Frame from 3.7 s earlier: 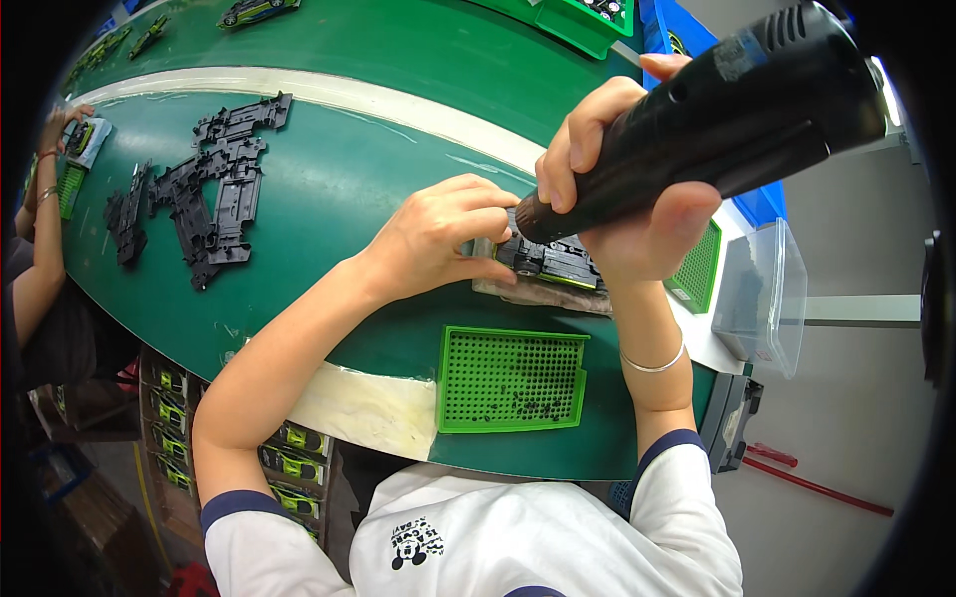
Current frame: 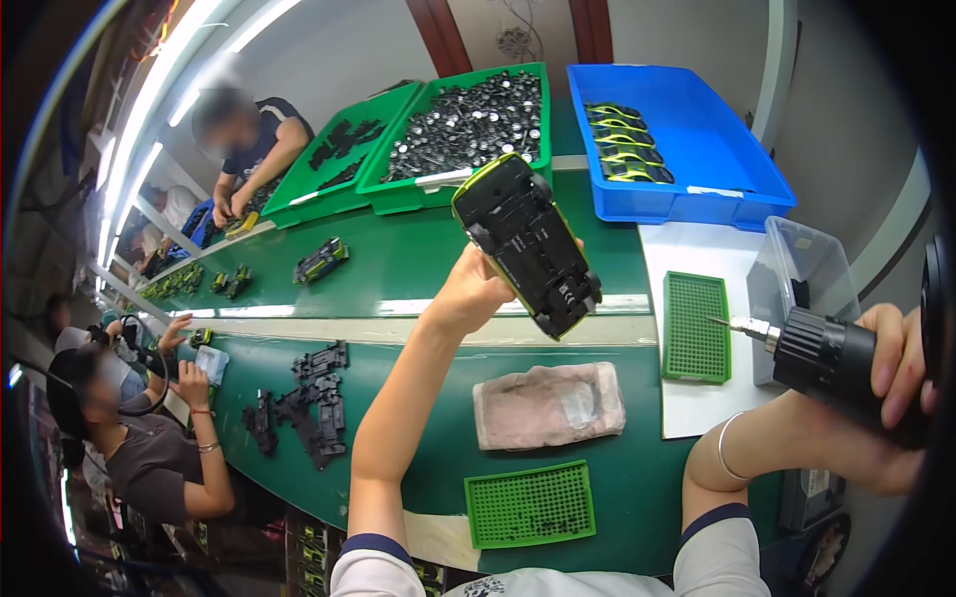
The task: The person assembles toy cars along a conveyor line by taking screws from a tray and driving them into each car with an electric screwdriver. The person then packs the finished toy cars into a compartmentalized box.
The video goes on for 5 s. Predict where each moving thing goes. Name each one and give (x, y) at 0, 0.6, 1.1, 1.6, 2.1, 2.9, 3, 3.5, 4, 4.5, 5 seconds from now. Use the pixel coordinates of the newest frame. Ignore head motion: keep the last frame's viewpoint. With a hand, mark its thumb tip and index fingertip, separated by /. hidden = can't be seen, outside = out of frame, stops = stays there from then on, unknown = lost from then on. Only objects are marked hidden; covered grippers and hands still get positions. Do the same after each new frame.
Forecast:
black electric screwdriver: (866, 373) (850, 350) (836, 332) (833, 335) (835, 342) (843, 318) (833, 270) (604, 203) (608, 199) (590, 197) (604, 193)
lime green and black toy car: (527, 246) (329, 284) (537, 267) (458, 271) (358, 277) (518, 277) (517, 294) (517, 345) (524, 338) stops
left hand: (519, 288)/(549, 208) (326, 308)/(323, 270) (528, 291)/(531, 218) (432, 297)/(435, 240) (337, 298)/(347, 253) (490, 328)/(559, 261) (453, 347)/(559, 276) (443, 401)/(561, 315) (450, 390)/(562, 319) (447, 382)/(553, 316) (451, 371)/(568, 311)

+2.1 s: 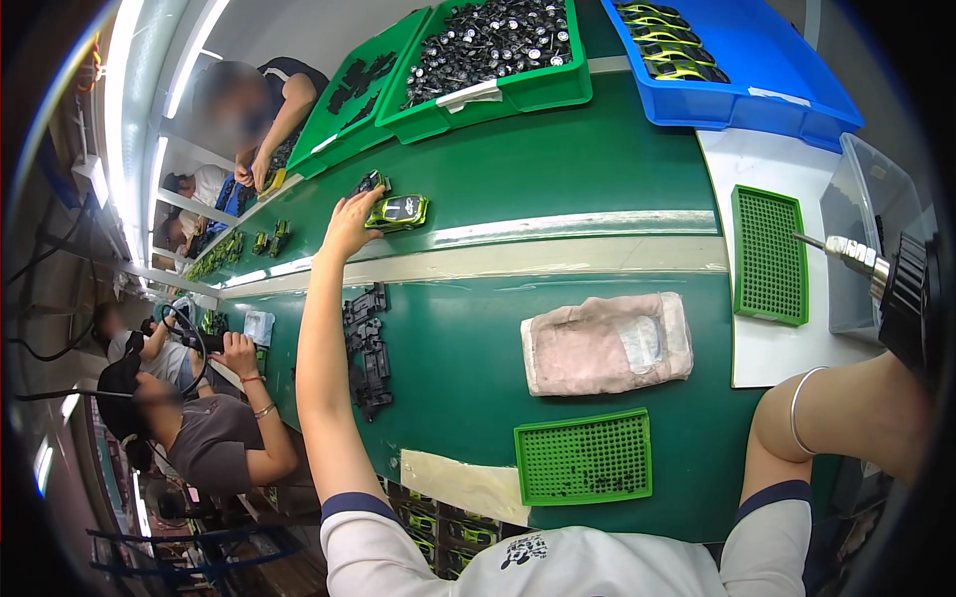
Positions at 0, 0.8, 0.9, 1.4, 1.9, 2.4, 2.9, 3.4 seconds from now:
black electric screwdriver: (917, 306) hidden hidden (658, 67) (664, 66) (633, 67) (655, 65) (636, 74)
lime green and black toy car: (397, 212) (554, 197) (552, 220) (558, 290) (567, 278) (564, 268) (570, 272) (552, 261)
left hand: (378, 238)/(380, 189) (518, 269)/(609, 173) (468, 302)/(610, 192) (459, 372)/(616, 243) (472, 355)/(618, 247) (470, 342)/(607, 244) (469, 332)/(625, 238) (427, 320)/(612, 239)

